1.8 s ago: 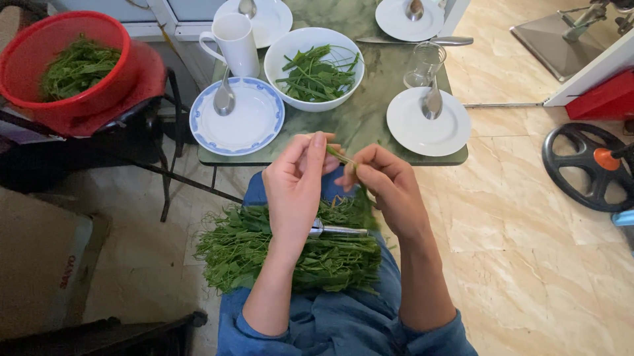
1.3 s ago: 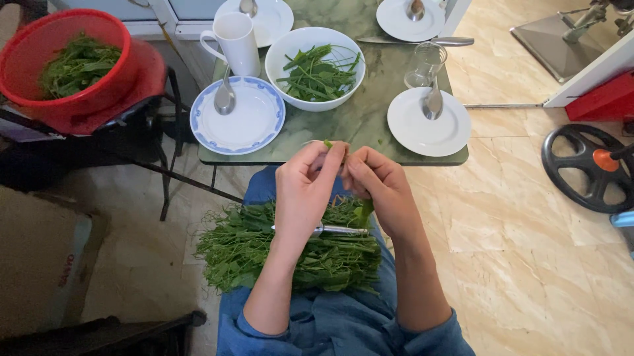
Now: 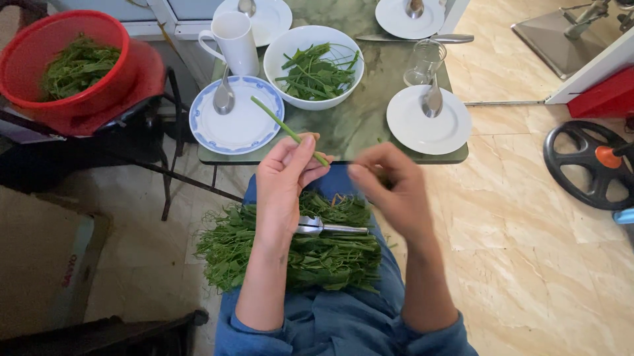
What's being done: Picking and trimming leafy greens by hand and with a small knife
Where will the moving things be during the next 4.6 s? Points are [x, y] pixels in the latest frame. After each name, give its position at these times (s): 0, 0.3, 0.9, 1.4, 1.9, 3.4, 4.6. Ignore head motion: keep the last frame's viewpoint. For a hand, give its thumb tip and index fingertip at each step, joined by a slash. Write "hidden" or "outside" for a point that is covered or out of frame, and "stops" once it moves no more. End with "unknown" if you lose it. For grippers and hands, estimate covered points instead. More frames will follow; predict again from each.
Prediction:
green stem piece: [289, 132] [289, 128] [310, 125] [345, 150] [352, 162] [330, 159] [341, 175]
leafy green shoot tip: hidden [362, 180] [369, 184] [371, 213] [368, 213] hidden [381, 184]
left hand: [307, 142]/[316, 138] [314, 143]/[316, 137] [332, 152]/[332, 142] [336, 162]/[347, 140] [345, 162]/[356, 152] [301, 143]/[305, 143] [336, 167]/[335, 154]
right hand: [367, 173]/[369, 178] [335, 172]/[334, 164] [338, 181]/[338, 177] [357, 170]/[357, 173] [357, 169]/[362, 174] [341, 176]/[339, 167] [347, 169]/[348, 162]

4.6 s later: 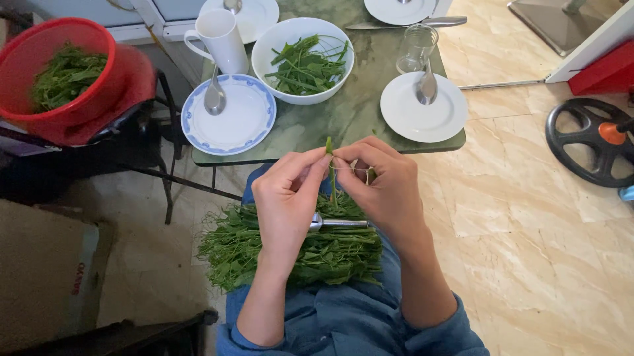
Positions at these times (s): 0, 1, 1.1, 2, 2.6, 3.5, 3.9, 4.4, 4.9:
green stem piece: [331, 168] [333, 160] [332, 160] [288, 157] [315, 152] [327, 162] [273, 121] [362, 96] [316, 51]
leafy green shoot tip: [371, 175] hidden hidden hidden hidden hidden hidden [393, 195] [413, 199]
left hand: [325, 161]/[323, 148] [332, 162]/[332, 151] [330, 162]/[331, 151] [271, 146]/[267, 136] [314, 160]/[314, 150] [316, 156]/[313, 152] [259, 115]/[254, 112] [356, 79]/[351, 80] [301, 30]/[298, 38]
right hand: [337, 162]/[337, 156] [340, 160]/[348, 160] [339, 159]/[347, 159] [423, 141]/[428, 136] [328, 166]/[328, 158] [355, 148]/[360, 141] [418, 148]/[419, 143] [364, 148]/[373, 115] [400, 141]/[395, 149]

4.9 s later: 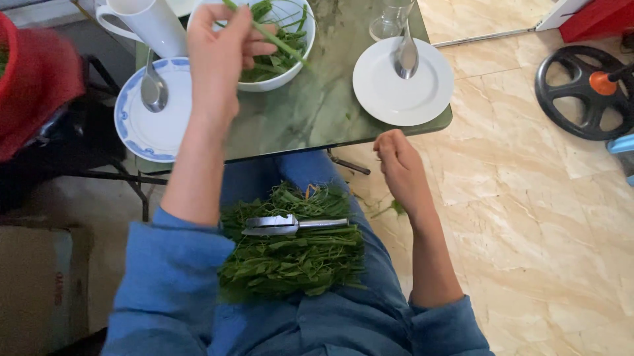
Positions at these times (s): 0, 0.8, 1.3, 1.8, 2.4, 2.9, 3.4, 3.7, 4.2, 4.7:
green stem piece: [267, 36] [246, 29] hidden hidden hidden hidden hidden hidden hidden hidden
leafy green shoot tip: [397, 207] [409, 205] [365, 201] [345, 197] [336, 200] [367, 180] [393, 209] [390, 211] [294, 188] [278, 207]
left hand: [244, 10]/[242, 20] [335, 124]/[335, 115] [355, 211]/[349, 188] [319, 198]/[328, 187] [305, 192]/[316, 179] [349, 224]/[355, 207] [371, 235]/[387, 213] [367, 231]/[381, 210] [276, 206]/[279, 185] [256, 208]/[268, 197]
right hand: [380, 140]/[374, 149] [386, 161]/[386, 143] [385, 148]/[372, 133] [394, 179]/[375, 153] [370, 212]/[368, 216] [397, 188]/[387, 197] [418, 212]/[397, 223] [414, 209]/[392, 220] [300, 194]/[310, 206] [302, 194]/[304, 212]

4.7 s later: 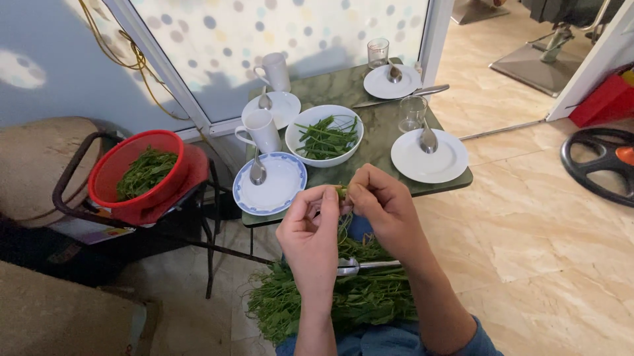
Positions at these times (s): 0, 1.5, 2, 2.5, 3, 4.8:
leafy green shoot tip: [342, 196] [328, 190] [310, 198] [299, 200] [287, 201] hidden
left hand: [330, 193]/[336, 190] [280, 190]/[291, 182] [260, 193]/[270, 188] [244, 196]/[255, 195] [230, 201]/[242, 200] unknown
right hand: [354, 188]/[356, 200] [408, 165]/[412, 184] [422, 158]/[426, 172] [444, 160]/[435, 158] [338, 217]/[326, 226] [432, 256]/[438, 249]

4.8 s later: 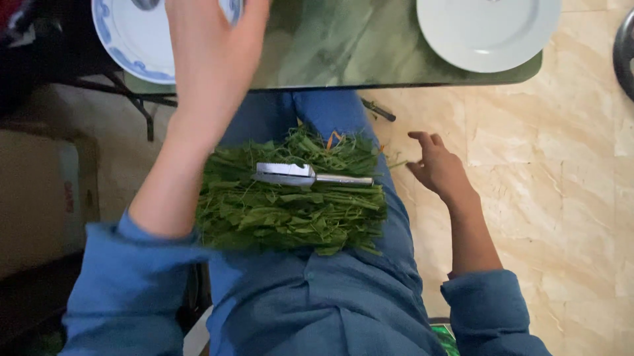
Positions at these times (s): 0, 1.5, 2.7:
metal peeler knife: [312, 177] [343, 126] [339, 188]
right hand: [406, 158]/[416, 148] [364, 160]/[357, 148] [345, 205]/[331, 180]

